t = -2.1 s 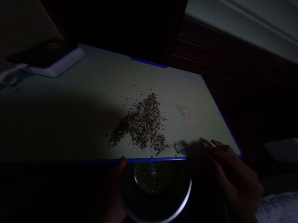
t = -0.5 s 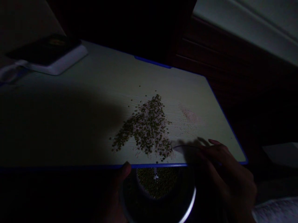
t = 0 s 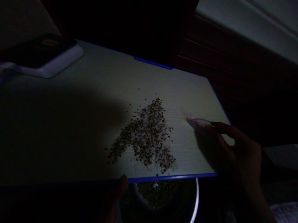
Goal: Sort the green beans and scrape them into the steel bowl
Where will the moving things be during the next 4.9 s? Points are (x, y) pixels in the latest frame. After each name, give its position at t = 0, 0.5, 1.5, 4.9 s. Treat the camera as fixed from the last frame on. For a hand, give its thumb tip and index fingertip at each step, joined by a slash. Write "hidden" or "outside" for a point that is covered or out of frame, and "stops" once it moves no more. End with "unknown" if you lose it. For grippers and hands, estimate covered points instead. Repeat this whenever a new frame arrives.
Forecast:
steel bowl with green beans: (159, 199) (157, 202) (150, 187) (146, 197)
metal spoon: (200, 123) (184, 132) (187, 119) (157, 98)
left hand: (122, 173)/(122, 170) (134, 169)/(139, 166) (129, 168)/(137, 159) (83, 184)/(96, 166)
right hand: (215, 135)/(212, 128) (201, 145)/(197, 136) (191, 127)/(193, 121) (165, 98)/(168, 103)

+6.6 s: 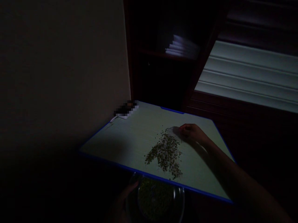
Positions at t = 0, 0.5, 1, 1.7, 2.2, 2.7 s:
steel bowl with green beans: hidden hidden (135, 195) (133, 196) (125, 199) (121, 202)
metal spoon: (173, 130) (177, 124) (166, 128) (172, 131) (162, 125) (168, 132)
right hand: (179, 131)/(179, 132) (181, 123)/(181, 122) (173, 130)/(169, 130) (177, 134)/(177, 130) (164, 128)/(163, 124) (173, 135)/(173, 131)

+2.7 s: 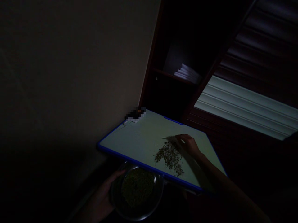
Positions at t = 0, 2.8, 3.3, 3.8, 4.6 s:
steel bowl with green beans: (137, 190) (165, 209) (165, 211) (166, 214) (164, 210)
metal spoon: (171, 138) (188, 172) (185, 173) (183, 176) (199, 172)
left hand: (126, 170)/(127, 172) (149, 183)/(148, 184) unknown
right hand: (176, 141)/(175, 138) (196, 176)/(194, 174) (193, 179)/(192, 172) (192, 181)/(190, 175) (207, 182)/(206, 179)

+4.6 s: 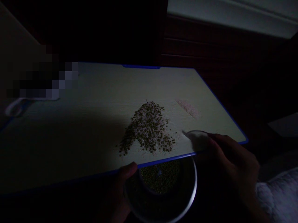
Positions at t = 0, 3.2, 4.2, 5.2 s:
metal spoon: (197, 134) (187, 126) (185, 138) (186, 144)
left hand: (134, 175)/(133, 169) (132, 181)/(128, 168) (130, 176)/(125, 168) (132, 175)/(128, 166)
right hand: (210, 146)/(208, 142) (199, 135)/(196, 131) (204, 137)/(200, 138) (204, 143)/(200, 143)

